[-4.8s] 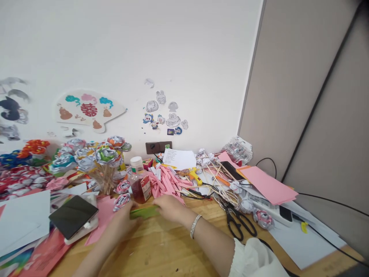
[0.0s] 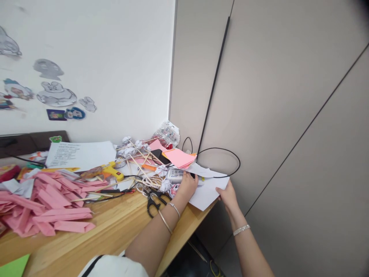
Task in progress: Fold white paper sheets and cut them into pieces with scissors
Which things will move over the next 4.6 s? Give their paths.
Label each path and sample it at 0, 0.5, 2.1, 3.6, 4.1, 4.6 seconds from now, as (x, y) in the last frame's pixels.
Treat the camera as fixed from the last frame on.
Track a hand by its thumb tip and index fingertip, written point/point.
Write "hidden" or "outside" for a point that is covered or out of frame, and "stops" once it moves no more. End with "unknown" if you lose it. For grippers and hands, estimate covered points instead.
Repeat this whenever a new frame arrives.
stack of white paper sheets: (208, 192) (212, 196) (194, 207) (77, 257) outside outside
left hand: (193, 182)/(195, 175) (191, 179)/(192, 175) (129, 171)/(137, 167) unknown
right hand: (217, 188)/(220, 178) (224, 193)/(227, 183) (238, 185)/(238, 172) (140, 240)/(138, 227) (137, 245)/(128, 228) outside/(92, 258)

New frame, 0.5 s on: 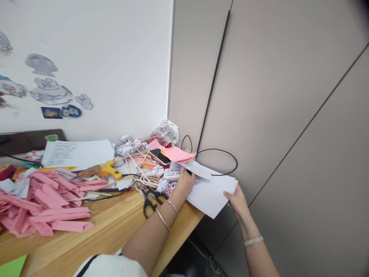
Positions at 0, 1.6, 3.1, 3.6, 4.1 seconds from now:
stack of white paper sheets: (212, 195) (194, 206) (77, 256) outside outside
left hand: (190, 178)/(191, 174) (127, 170)/(136, 166) unknown
right hand: (223, 191)/(227, 181) (238, 183)/(238, 171) (140, 239)/(138, 226) (137, 244)/(128, 227) outside/(92, 258)

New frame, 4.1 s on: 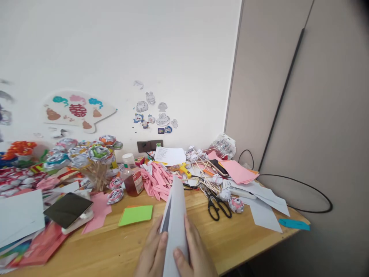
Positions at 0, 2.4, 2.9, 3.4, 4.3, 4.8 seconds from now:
green and orange paper stack: (136, 215) (136, 215) (137, 218) (140, 213) (108, 211) (105, 222)
stack of white paper sheets: (175, 227) hidden (197, 236) (198, 234) (198, 235) (200, 237)

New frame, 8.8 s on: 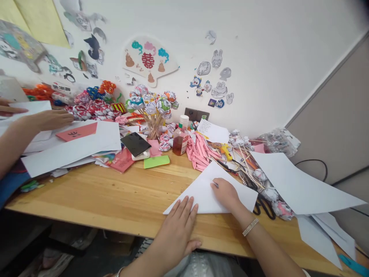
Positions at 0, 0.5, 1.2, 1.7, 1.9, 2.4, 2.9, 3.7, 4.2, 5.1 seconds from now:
stack of white paper sheets: (208, 194) (209, 194) (209, 192) (209, 192) (208, 191) (208, 192) (208, 191) (217, 189) (213, 191) (198, 207)
left hand: (200, 245)/(200, 207) (197, 250)/(192, 211) (197, 254)/(191, 207) (194, 252)/(188, 205) (193, 252)/(188, 205) (196, 250)/(188, 205) (191, 249)/(189, 205) (184, 235)/(188, 207) (183, 232)/(191, 205) unknown
right hand: (213, 183)/(213, 188) (213, 183)/(215, 190) (211, 181)/(214, 186) (210, 180)/(214, 186) (210, 179)/(213, 185) (210, 180)/(213, 185) (209, 179)/(212, 184) (188, 188)/(186, 185) (233, 186)/(227, 181) (226, 204)/(220, 196)

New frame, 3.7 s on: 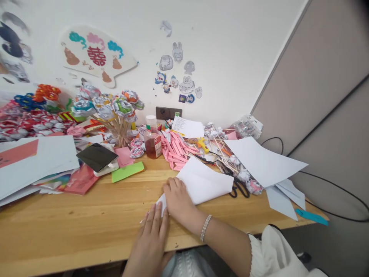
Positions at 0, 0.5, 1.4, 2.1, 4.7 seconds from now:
stack of white paper sheets: (196, 185) (193, 188) (179, 208) (184, 210) hidden
black scissors: (238, 185) (238, 185) (238, 185) (238, 185) (231, 180)
right hand: (166, 192)/(164, 189) (212, 177)/(206, 174) (206, 197)/(200, 191) (196, 207)/(188, 199) (236, 188)/(235, 181)

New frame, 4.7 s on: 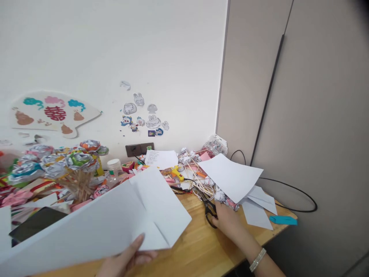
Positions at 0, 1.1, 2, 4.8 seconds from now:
black scissors: (208, 208) (169, 209) (162, 211) hidden
right hand: (215, 215)/(214, 207) (172, 222)/(163, 220) (170, 249)/(158, 224) unknown

